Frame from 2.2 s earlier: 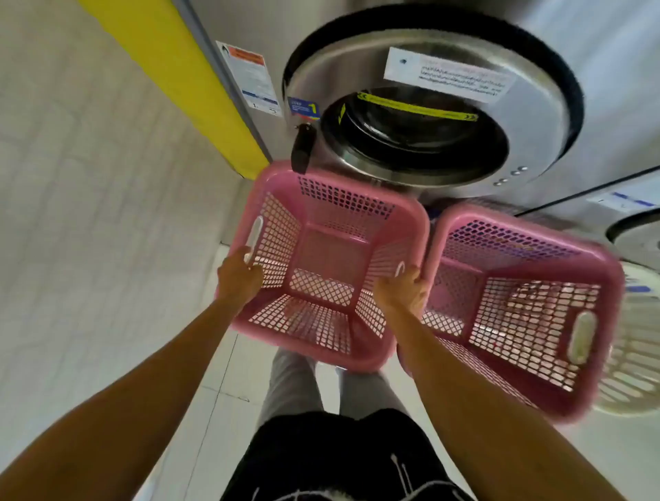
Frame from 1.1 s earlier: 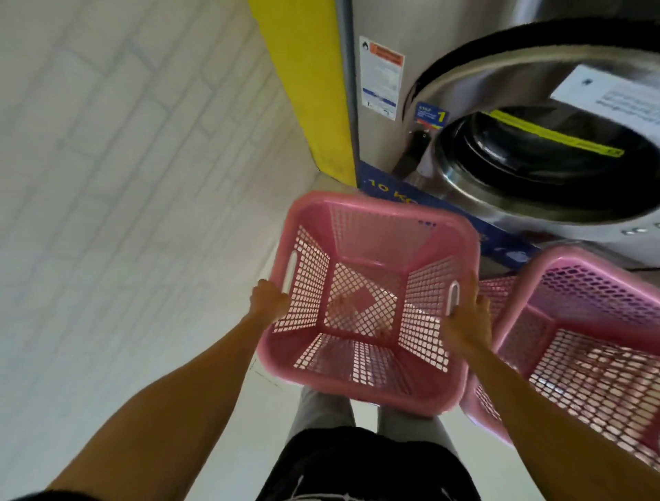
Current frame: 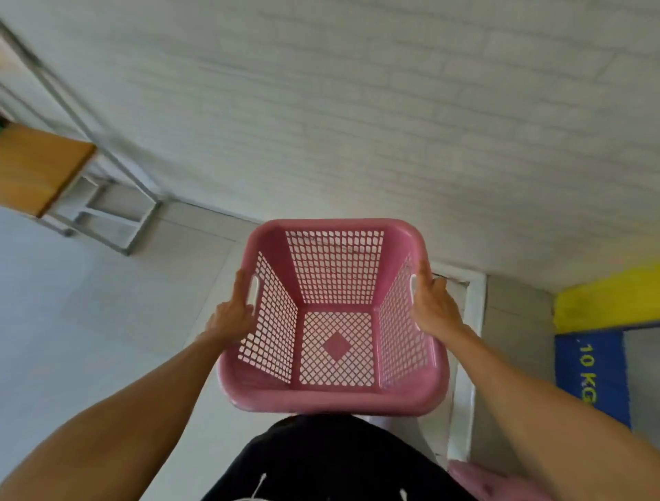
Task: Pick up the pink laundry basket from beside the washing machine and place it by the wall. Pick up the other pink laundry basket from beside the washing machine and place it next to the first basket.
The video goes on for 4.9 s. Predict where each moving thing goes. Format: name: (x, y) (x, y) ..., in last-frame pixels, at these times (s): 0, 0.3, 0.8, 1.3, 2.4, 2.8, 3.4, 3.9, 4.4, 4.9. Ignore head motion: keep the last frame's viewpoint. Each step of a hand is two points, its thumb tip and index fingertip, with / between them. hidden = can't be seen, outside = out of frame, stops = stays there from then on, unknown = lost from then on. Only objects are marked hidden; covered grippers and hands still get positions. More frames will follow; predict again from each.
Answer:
pink square laundry basket: (336, 320) (265, 306) (192, 283) (156, 246) (183, 236) (182, 232) (177, 215) stops
left hand: (253, 306)/(243, 265) (141, 312)/(117, 272) (60, 293)/(16, 254) (26, 222)/outside (96, 189)/(100, 181) (98, 186)/(101, 182) (100, 170)/(107, 173) (164, 192)/(182, 191) (281, 346)/(305, 349) (428, 493)/(463, 498)
right hand: (410, 291)/(422, 252) (304, 251)/(306, 217) (196, 207)/(187, 172) (165, 179)/(168, 148) (192, 208)/(205, 195) (190, 207)/(200, 197) (136, 178)/(146, 178) (183, 234)/(208, 231) (281, 416)/(317, 426) outside

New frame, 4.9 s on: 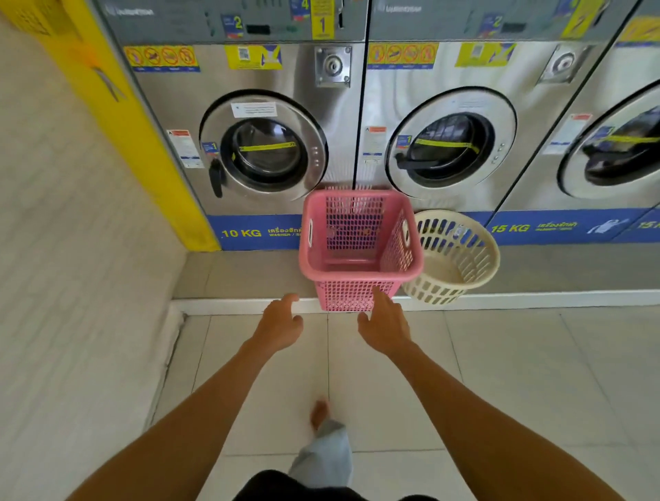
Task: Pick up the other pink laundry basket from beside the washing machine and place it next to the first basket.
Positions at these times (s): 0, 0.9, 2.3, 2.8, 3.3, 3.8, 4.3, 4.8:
pink square laundry basket: (359, 246) (351, 275) (336, 286) (285, 304) (210, 403) outside outside outside
left hand: (297, 318)/(296, 297) (321, 228)/(318, 215) (284, 234)/(272, 214) (230, 293)/(195, 278) outside outside outside outside
right hand: (362, 315)/(366, 294) (399, 231)/(405, 223) (389, 213)/(383, 183) (320, 220)/(304, 192) (214, 311)/(182, 285) (98, 443)/(36, 438) outside outside

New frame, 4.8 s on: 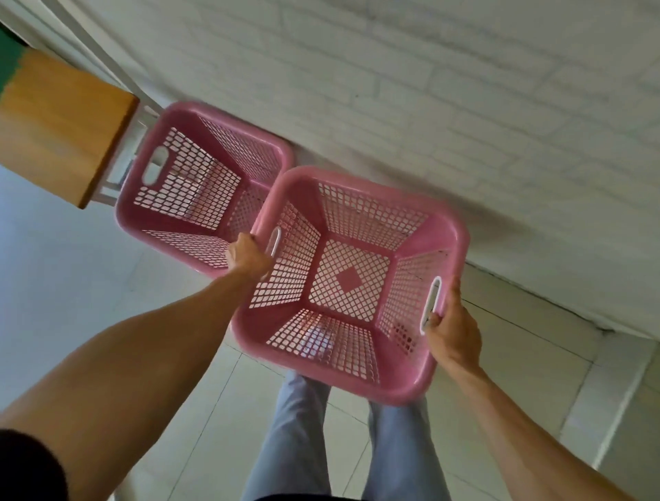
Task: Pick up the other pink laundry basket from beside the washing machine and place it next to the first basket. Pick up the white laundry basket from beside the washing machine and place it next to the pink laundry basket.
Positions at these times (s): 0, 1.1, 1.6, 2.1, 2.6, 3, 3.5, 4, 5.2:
pink square laundry basket: (349, 283) (354, 263) (338, 242) stops
left hand: (265, 253)/(255, 249) (277, 236)/(286, 221) (319, 275)/(339, 266) outside outside outside outside outside outside
right hand: (436, 313)/(459, 269) (407, 293)/(422, 267) (383, 334)/(400, 305) outside outside outside outside outside outside

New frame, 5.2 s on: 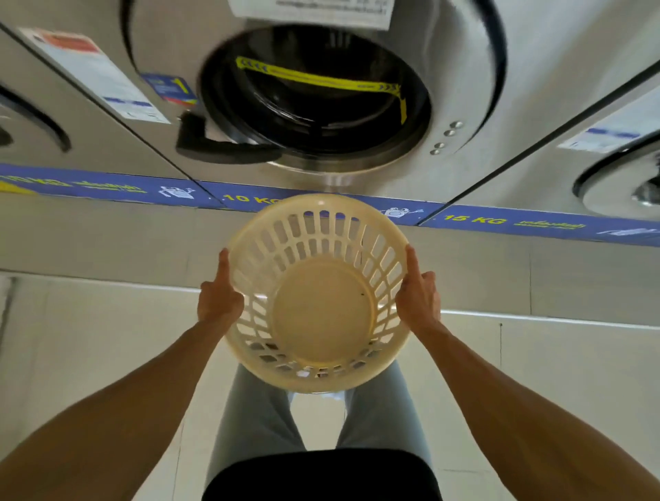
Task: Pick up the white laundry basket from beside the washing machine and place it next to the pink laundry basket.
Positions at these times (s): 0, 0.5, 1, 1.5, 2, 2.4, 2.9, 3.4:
white round laundry basket: (320, 296) (265, 329) (94, 434) outside outside outside outside outside
left hand: (231, 293)/(222, 250) (131, 371)/(84, 322) outside outside outside outside outside outside
right hand: (402, 279)/(410, 245) (338, 270)/(350, 230) (146, 349)/(102, 299) outside outside outside outside outside

